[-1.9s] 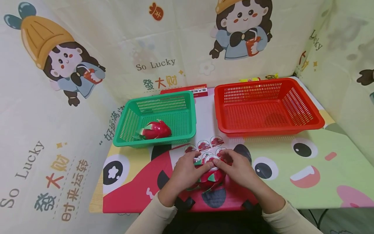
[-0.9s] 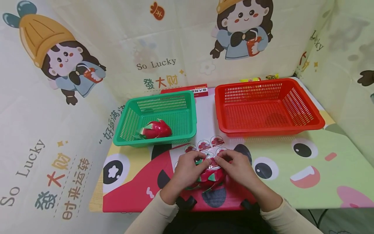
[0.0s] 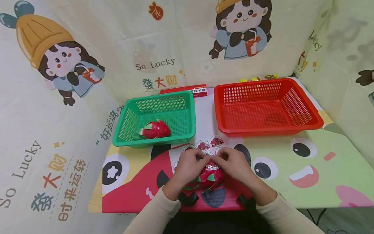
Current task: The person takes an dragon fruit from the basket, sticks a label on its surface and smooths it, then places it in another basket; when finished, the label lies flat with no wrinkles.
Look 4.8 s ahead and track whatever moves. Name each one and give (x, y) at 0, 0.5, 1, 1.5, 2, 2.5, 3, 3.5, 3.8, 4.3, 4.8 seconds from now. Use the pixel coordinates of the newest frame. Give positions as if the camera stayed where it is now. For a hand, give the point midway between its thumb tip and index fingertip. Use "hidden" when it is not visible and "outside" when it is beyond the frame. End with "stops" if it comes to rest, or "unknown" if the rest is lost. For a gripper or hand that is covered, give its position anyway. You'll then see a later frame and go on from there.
left hand: (209, 160) (209, 159) (210, 159) (210, 162) (210, 162) (208, 162) (209, 163) (208, 162) (207, 160) (205, 160) (183, 155)
right hand: (215, 160) (215, 158) (215, 158) (218, 162) (218, 164) (216, 167) (217, 170) (219, 168) (218, 166) (216, 167) (210, 173)

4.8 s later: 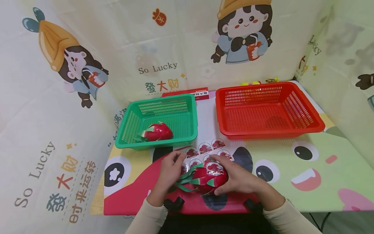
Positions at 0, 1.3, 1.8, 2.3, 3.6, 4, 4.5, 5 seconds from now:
red dragon fruit with green scales: (209, 177) (205, 177) (205, 175) (213, 155) (250, 107) (253, 108) (253, 104) (252, 98)
round dragon fruit label: (214, 169) (210, 169) (210, 166) (224, 147) (260, 100) (262, 100) (261, 95) (260, 89)
left hand: (185, 157) (167, 158) (167, 158) (168, 158) (158, 147) stops
right hand: (212, 175) (211, 178) (211, 176) (222, 158) (257, 108) (261, 108) (262, 104) (260, 97)

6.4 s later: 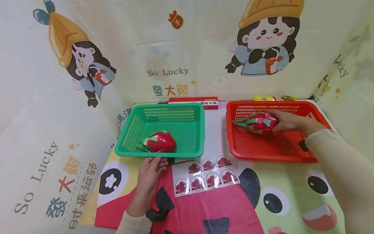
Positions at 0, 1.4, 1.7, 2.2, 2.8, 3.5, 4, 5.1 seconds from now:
right hand: (272, 123) (252, 113) (222, 129) (183, 132) (170, 130) (158, 137) (155, 146) (157, 141)

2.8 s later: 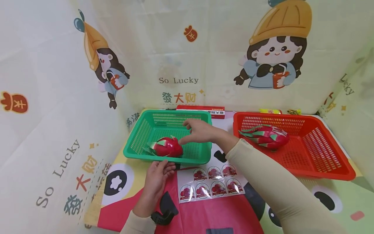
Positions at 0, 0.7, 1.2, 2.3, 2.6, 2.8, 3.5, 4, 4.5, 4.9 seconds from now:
red dragon fruit with green scales: (167, 148) (165, 147) (165, 147) (168, 144) (168, 140) (166, 136) (171, 130) (185, 132) (205, 146) (225, 173)
right hand: (180, 135) (167, 141) (164, 150) (165, 145) (166, 141) (166, 137) (172, 127) (187, 130) (208, 145) (226, 172)

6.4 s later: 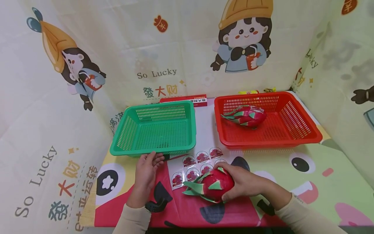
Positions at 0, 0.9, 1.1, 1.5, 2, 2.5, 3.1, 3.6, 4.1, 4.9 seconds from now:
left hand: (153, 152) (158, 155) (167, 159) (178, 169) (179, 169) (178, 169) (177, 173) (176, 170) (175, 166) (182, 164)
right hand: (218, 186) (223, 175) (224, 172) (226, 171) (226, 166) (226, 165) (226, 166) (226, 166) (226, 165) (221, 162)

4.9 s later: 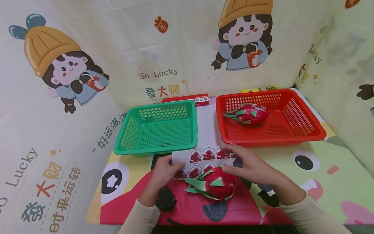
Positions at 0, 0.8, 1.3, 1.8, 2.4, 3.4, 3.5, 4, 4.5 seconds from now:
white sheet of round stickers: (203, 162) (191, 156) (192, 152) (193, 154) (194, 153) (194, 155) (194, 155) (195, 154) (194, 152)
round dragon fruit label: (195, 156) (193, 145) (197, 139) (198, 139) (195, 139) (205, 150) (206, 150) (206, 142) (207, 138)
left hand: (183, 163) (182, 151) (186, 147) (190, 147) (191, 148) (188, 148) (188, 148) (183, 150) (178, 149)
right hand: (222, 161) (203, 156) (198, 149) (198, 152) (197, 153) (202, 149) (204, 148) (210, 142) (217, 136)

